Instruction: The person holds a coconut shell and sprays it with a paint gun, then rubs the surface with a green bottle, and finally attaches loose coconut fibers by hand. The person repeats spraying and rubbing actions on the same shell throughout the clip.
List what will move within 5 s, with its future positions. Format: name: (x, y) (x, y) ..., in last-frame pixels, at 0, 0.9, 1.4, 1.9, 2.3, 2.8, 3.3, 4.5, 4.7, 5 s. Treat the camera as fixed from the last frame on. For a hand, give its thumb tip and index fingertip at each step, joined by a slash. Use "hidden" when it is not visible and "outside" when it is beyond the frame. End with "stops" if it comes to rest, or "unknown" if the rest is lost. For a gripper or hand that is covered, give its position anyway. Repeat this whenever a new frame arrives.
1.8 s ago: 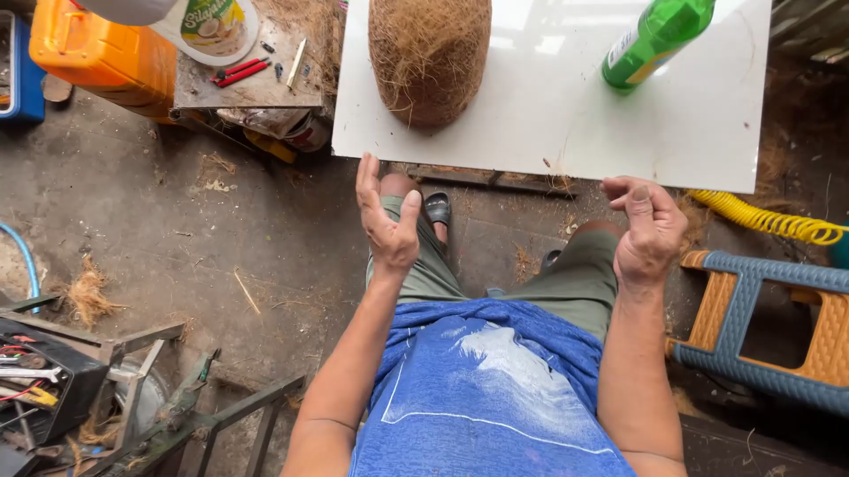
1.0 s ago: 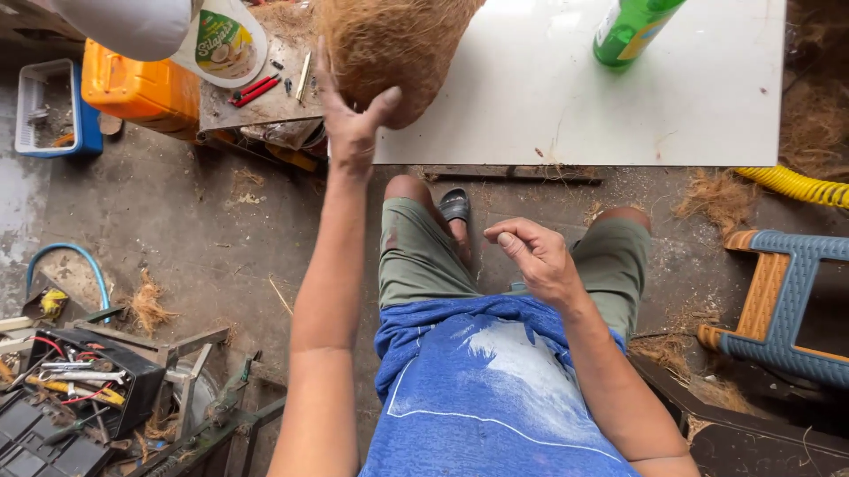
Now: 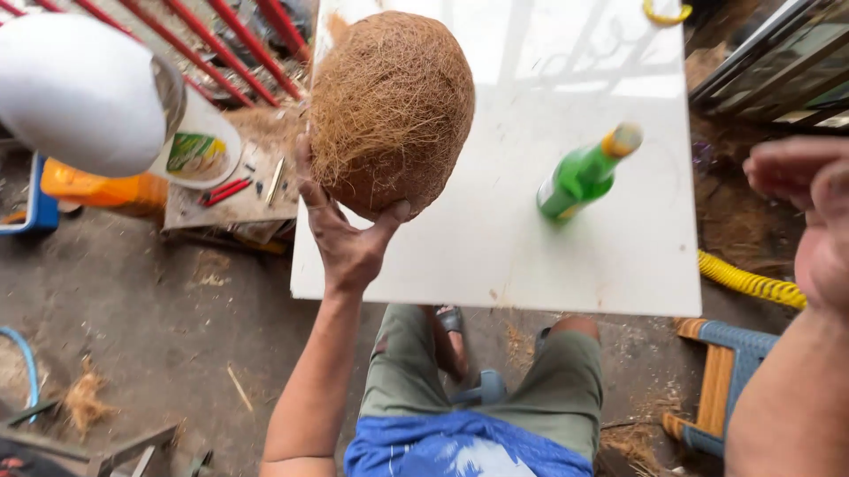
brown coconut fiber shell: (391, 115) outside outside outside outside outside outside outside outside outside
left hand: (406, 200)/(299, 142) outside outside outside outside outside outside outside outside outside

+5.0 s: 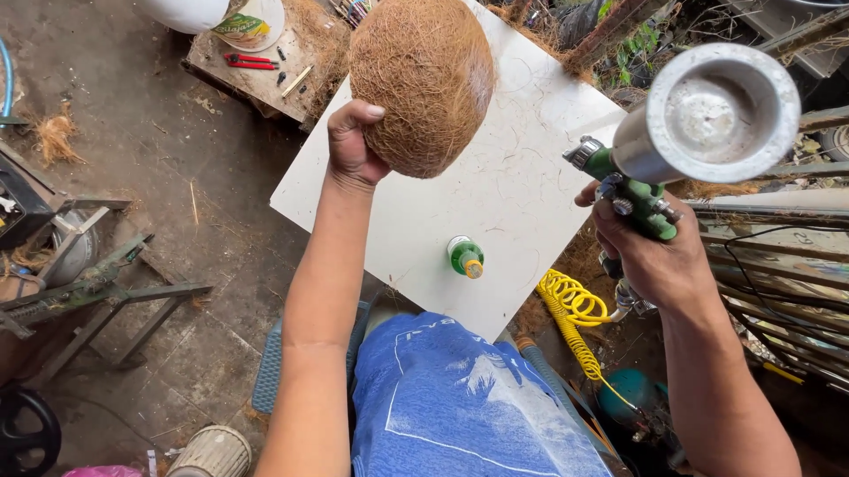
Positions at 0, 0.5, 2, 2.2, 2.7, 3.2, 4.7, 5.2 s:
brown coconut fiber shell: (422, 86) (421, 78) (396, 83) (394, 84) (396, 92) stops
green spray gun with metal cup: (650, 159) (607, 161) (489, 172) (506, 161) (532, 153) (512, 155) (535, 136) (526, 146)
left hand: (377, 111)/(406, 76) (406, 121)/(421, 73) (383, 113)/(404, 81) (372, 111)/(389, 77) (364, 127)/(383, 84) (368, 132)/(387, 84) (343, 111)/(374, 75) (346, 106)/(376, 73)
right hand: (597, 206)/(586, 203) (567, 202)/(566, 204) (474, 213)/(471, 192) (482, 203)/(483, 191) (494, 184)/(503, 201) (486, 194)/(488, 179) (505, 154)/(505, 174) (497, 174)/(508, 187)

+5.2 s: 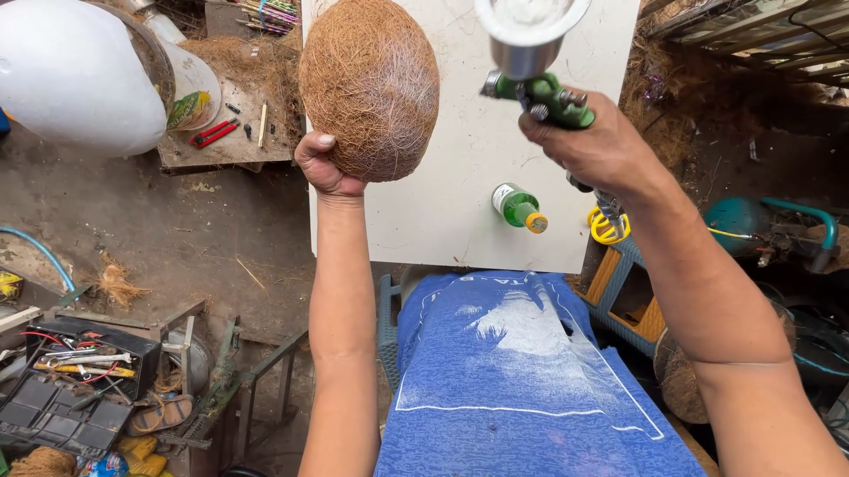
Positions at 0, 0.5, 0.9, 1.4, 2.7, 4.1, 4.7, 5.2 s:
brown coconut fiber shell: (369, 87) (380, 87) (383, 89) (377, 84) (411, 87) (414, 61) (398, 67) (412, 65)
green spray gun with metal cup: (535, 77) (554, 56) (533, 79) (531, 94) (629, 55) (668, 49) (631, 76) outside
left hand: (329, 138)/(334, 86) (334, 137)/(341, 86) (333, 136)/(348, 81) (330, 131)/(340, 69) (358, 138)/(368, 85) (351, 119)/(365, 72) (344, 120)/(356, 78) (357, 126)/(362, 79)
right hand: (519, 126)/(538, 133) (531, 96)/(547, 114) (523, 127)/(536, 133) (525, 155)/(517, 145) (601, 96)/(591, 110) (605, 103)/(611, 125) (599, 135)/(612, 147) outside

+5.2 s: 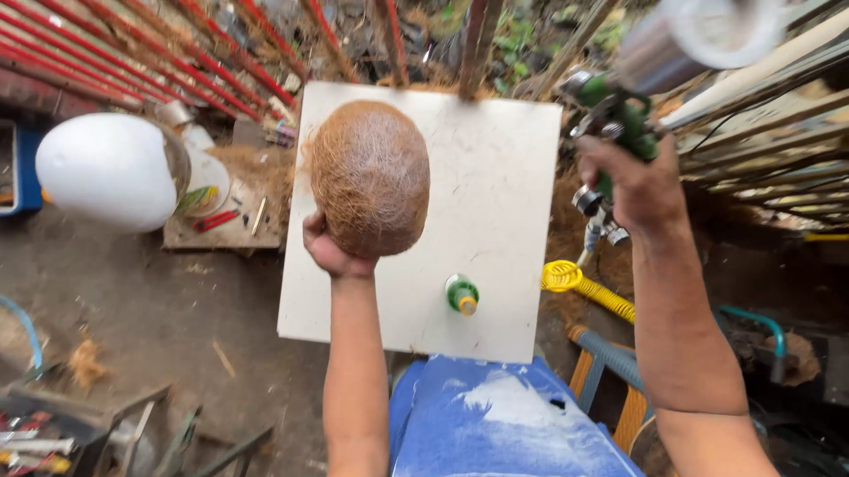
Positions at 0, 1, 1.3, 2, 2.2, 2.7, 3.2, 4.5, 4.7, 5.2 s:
brown coconut fiber shell: (369, 178) (417, 217) (428, 237) (429, 240) (430, 240) (415, 233) (442, 223) (463, 210) (465, 209) (444, 208)
green spray gun with metal cup: (634, 95) outside outside outside outside outside hidden hidden hidden hidden
left hand: (318, 219)/(329, 185) (388, 241)/(401, 208) (403, 261)/(416, 232) (406, 271)/(416, 238) (406, 272)/(418, 239) (363, 264)/(385, 231) (382, 249)/(394, 219) (392, 219)/(412, 212) (392, 217)/(414, 210) (384, 229)/(402, 216)

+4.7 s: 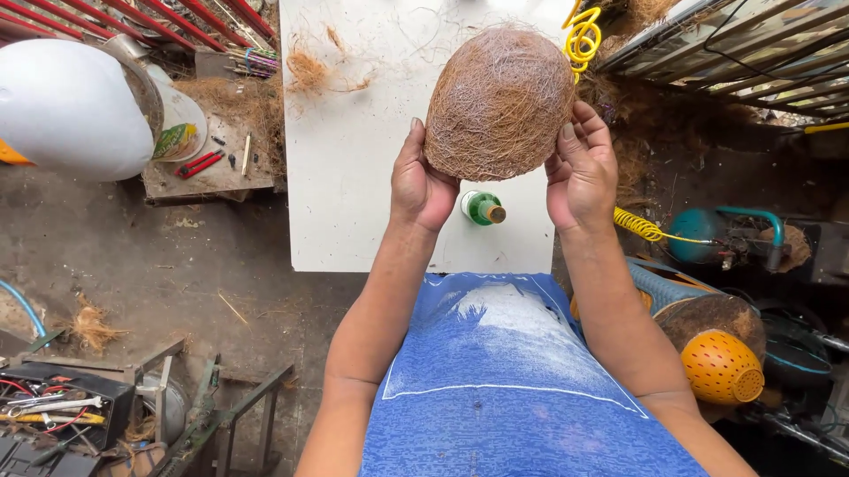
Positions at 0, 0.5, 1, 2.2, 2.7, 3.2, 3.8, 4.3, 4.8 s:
brown coconut fiber shell: (500, 105) (479, 105) (458, 102) (398, 144) (384, 144) (420, 182) (390, 150) (374, 148) (363, 136)
left hand: (417, 123)/(441, 113) (416, 133)/(433, 117) (427, 149)/(432, 126) (369, 178)/(377, 161) (360, 187)/(361, 160) (381, 245)/(386, 223) (355, 196)/(364, 174) (343, 180)/(331, 184) (333, 204)/(334, 190)
right hand: (567, 123)/(578, 107) (545, 124)/(548, 111) (527, 134)/(519, 124) (544, 213)/(538, 204) (559, 229)/(552, 220) (529, 199)/(515, 164) (572, 258)/(568, 245) (511, 352)/(515, 348) (521, 436)/(518, 433)

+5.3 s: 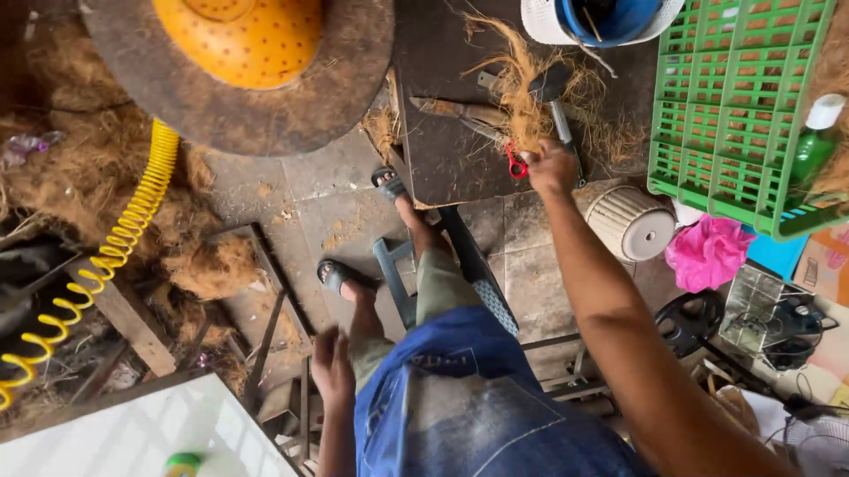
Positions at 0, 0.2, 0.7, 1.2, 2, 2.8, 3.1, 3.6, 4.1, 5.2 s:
clump of loose coconut fibers: (527, 117) (527, 111) (575, 147) (568, 104) (568, 119) (557, 98) (579, 97) (570, 117) (589, 151) (678, 129)
left hand: (341, 336)/(340, 329) (410, 234)/(407, 218) (565, 162)/(542, 127) (545, 138)/(549, 133) (559, 152)/(556, 153) (560, 134)/(563, 146) (567, 153)/(563, 169) (536, 127)/(537, 131) (575, 143)/(584, 134) (515, 114)/(520, 118)
right hand: (530, 154)/(535, 143) (510, 147)/(531, 133) (600, 146)/(601, 138) (600, 154)/(577, 125) (572, 157)/(574, 155) (609, 133)/(621, 112) (580, 120)/(580, 123) (592, 149)/(588, 145) (606, 150)/(601, 147) (699, 118)/(701, 118)

